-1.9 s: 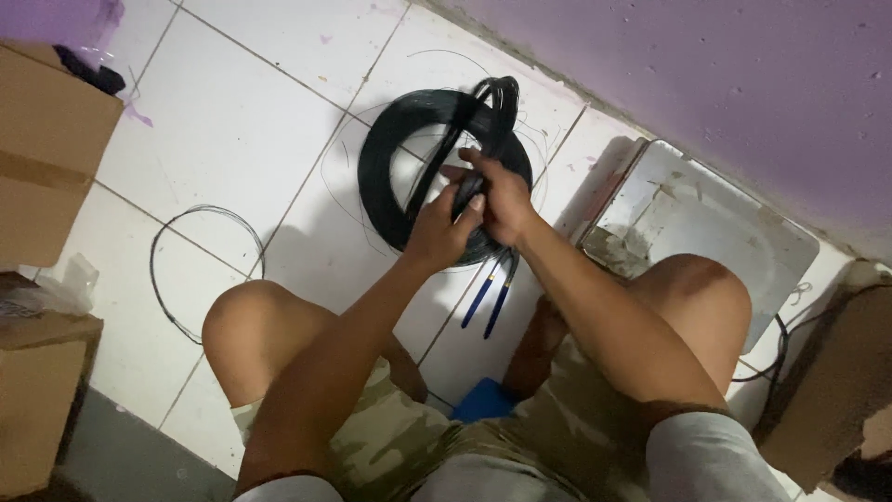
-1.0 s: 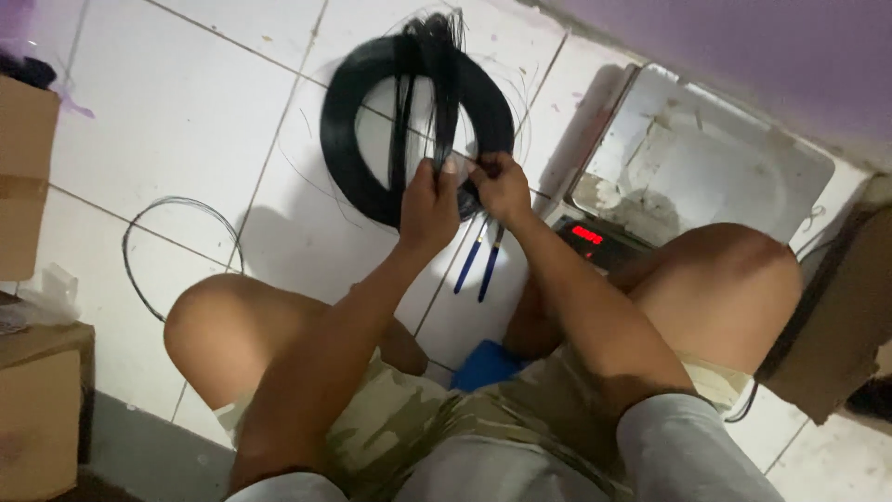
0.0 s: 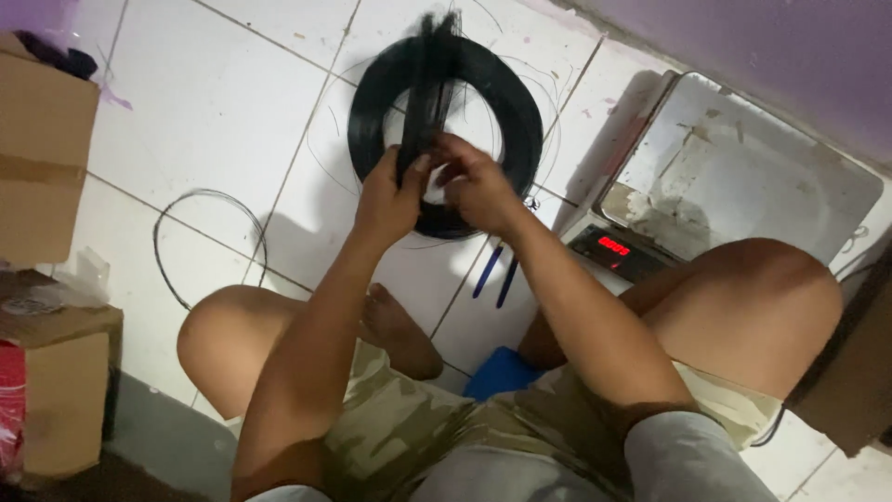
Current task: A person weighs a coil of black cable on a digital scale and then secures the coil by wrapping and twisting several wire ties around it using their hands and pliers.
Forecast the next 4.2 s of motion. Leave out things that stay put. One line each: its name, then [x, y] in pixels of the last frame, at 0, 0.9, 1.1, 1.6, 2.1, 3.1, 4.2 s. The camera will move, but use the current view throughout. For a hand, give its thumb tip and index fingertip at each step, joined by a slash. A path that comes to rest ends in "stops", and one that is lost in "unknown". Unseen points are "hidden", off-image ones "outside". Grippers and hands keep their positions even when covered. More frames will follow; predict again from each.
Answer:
small coil of black wire: [425, 105] [441, 106] [434, 102] [422, 107] [436, 120] [441, 134] [435, 135]
left hand: [419, 151]/[423, 162] [470, 171]/[451, 183] [457, 155]/[447, 179] [444, 154]/[442, 181] [448, 177]/[434, 196] [441, 241]/[438, 216] [439, 221]/[400, 206]
right hand: [451, 196]/[434, 137] [523, 181]/[513, 179] [524, 187]/[534, 171] [477, 165]/[510, 183] [466, 168]/[464, 157] [507, 176]/[505, 182] [446, 245]/[439, 218]

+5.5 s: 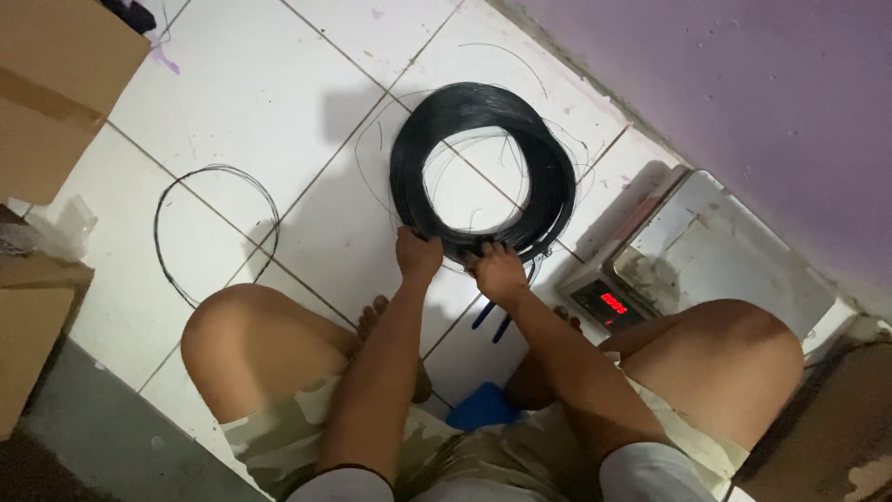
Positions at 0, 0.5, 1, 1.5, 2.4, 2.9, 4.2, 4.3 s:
left hand: [430, 236]/[420, 232] [443, 200]/[426, 204] [461, 222]/[461, 219] [482, 261]/[466, 257] [469, 251]/[465, 253] [443, 228]/[444, 220] [480, 223]/[469, 230] [488, 227]/[475, 220]
right hand: [470, 271]/[476, 269] [490, 249]/[477, 233] [486, 253]/[474, 238] [524, 244]/[530, 252] [528, 263]/[528, 250] [502, 241]/[504, 239] [527, 241]/[520, 227] [524, 227]/[526, 226]

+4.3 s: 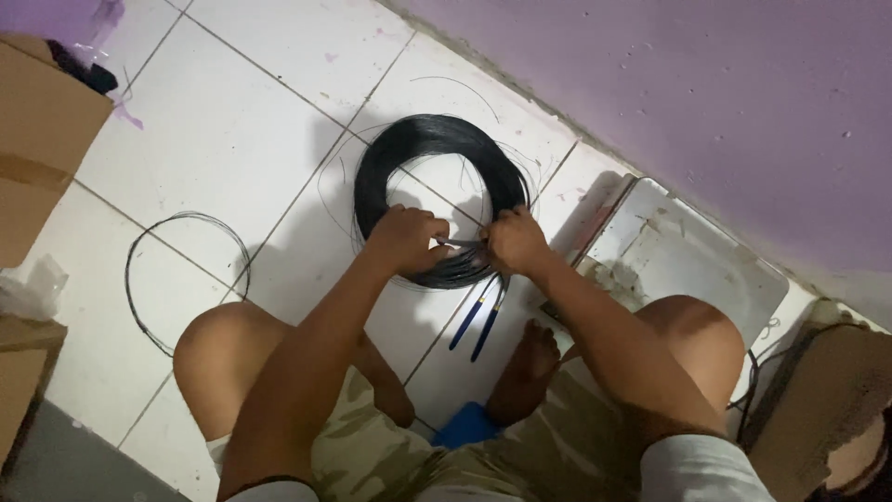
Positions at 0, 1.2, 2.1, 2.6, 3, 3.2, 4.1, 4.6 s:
small coil of black wire: [440, 198] [457, 198] [427, 203] [459, 195] [466, 188] [480, 178] [439, 165] [445, 173]
left hand: [450, 252]/[439, 246] [471, 304]/[458, 284] [446, 232]/[409, 241] [453, 289]/[452, 256] [467, 233]/[462, 225] [468, 216]/[458, 206] [427, 175]/[423, 157] [438, 189]/[439, 173]
right hand: [488, 247]/[490, 246] [500, 234]/[506, 225] [473, 220]/[498, 217] [500, 233]/[506, 222] [497, 211]/[563, 152] [501, 209]/[520, 188] [510, 220]/[505, 220] [510, 208]/[503, 194]

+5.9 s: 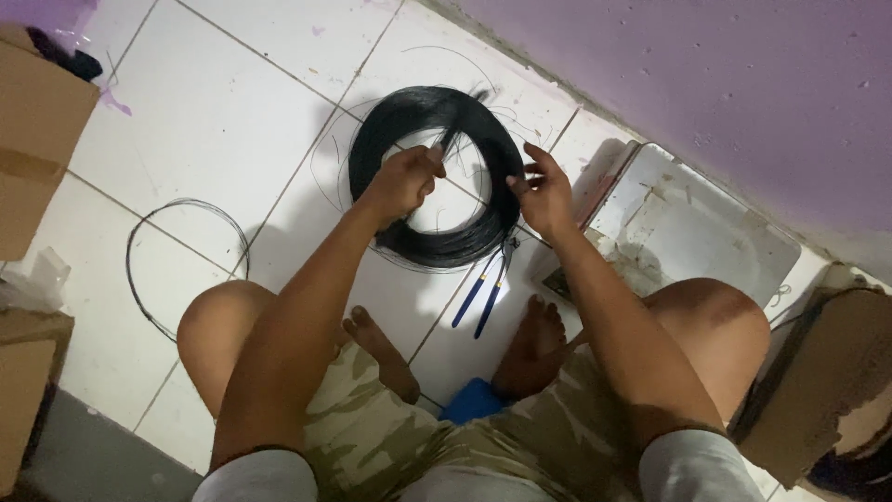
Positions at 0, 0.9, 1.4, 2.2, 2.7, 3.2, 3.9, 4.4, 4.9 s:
small coil of black wire: [439, 153] [444, 183] [443, 173] [417, 143] [419, 135] [424, 134] [406, 124] [429, 147] [387, 161]
blue-handled pliers: [488, 286] [488, 286] [488, 286] [513, 218] [519, 181] [512, 182] [522, 215] [523, 226] [523, 226]
left hand: [439, 165]/[441, 178] [470, 208]/[467, 221] [458, 203]/[459, 211] [417, 166]/[412, 169] [420, 160]/[409, 178] [425, 157]/[412, 177] [401, 137]/[392, 158] [415, 176]/[423, 156] [379, 174]/[385, 145]
right hand: [510, 179]/[528, 146] [497, 246]/[527, 240] [476, 279]/[502, 278] [508, 229]/[507, 225] [524, 206]/[520, 185] [524, 208]/[518, 190] [513, 202]/[526, 189] [480, 175]/[492, 130] [463, 144]/[451, 135]

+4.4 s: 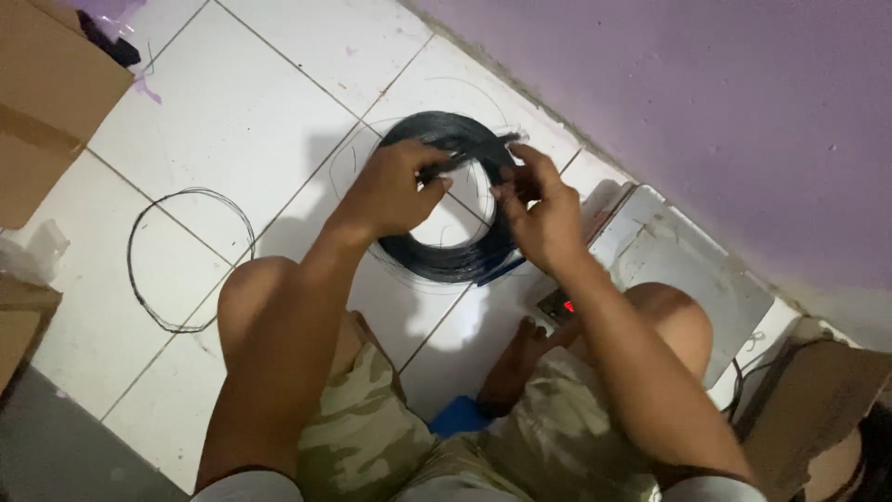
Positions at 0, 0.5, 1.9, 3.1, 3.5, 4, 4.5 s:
small coil of black wire: [457, 156] [424, 160] [463, 138] [429, 124] [374, 87] [336, 135] [357, 156]
left hand: [444, 179]/[451, 164] [420, 168]/[429, 142] [451, 133]/[448, 141] [408, 104]/[419, 117] [343, 78]/[357, 107] [308, 96]/[312, 138] [357, 140]/[364, 141]
right hand: [499, 188]/[514, 148] [491, 155]/[481, 146] [418, 220]/[422, 196] [426, 248]/[418, 225] [443, 236]/[435, 194] [452, 200]/[452, 201] [466, 221]/[483, 204]

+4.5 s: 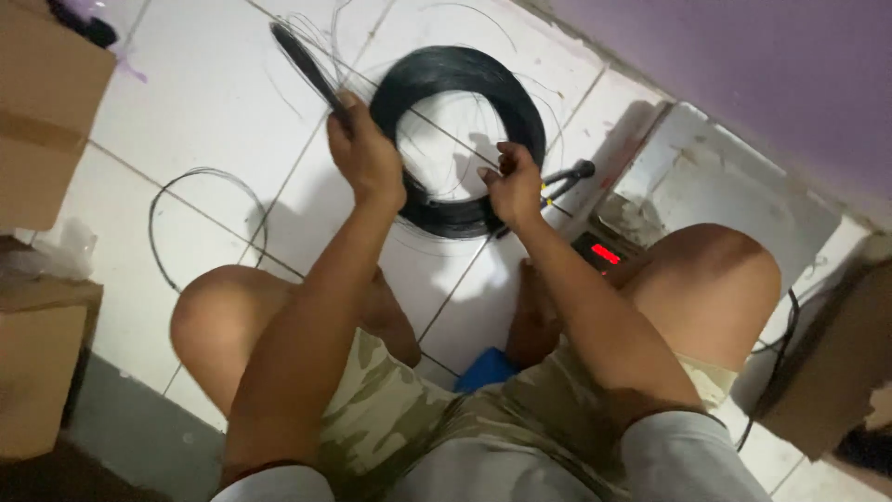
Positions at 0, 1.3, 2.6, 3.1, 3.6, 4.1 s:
small coil of black wire: [346, 114] [377, 109] [375, 120] [342, 83] [469, 137] [507, 138]
blue-handled pliers: [548, 191] [560, 205] [483, 233] [482, 209] [460, 242] [460, 242]
left hand: [341, 96]/[353, 95] [389, 133]/[405, 144] [396, 136]/[412, 154] [353, 89]/[374, 121] [445, 140]/[418, 174] [481, 133]/[449, 143]
right hand: [481, 169]/[498, 148] [543, 197]/[571, 208] [479, 233]/[478, 236] [477, 219]/[502, 184] [535, 130]/outside [573, 122]/[599, 87]

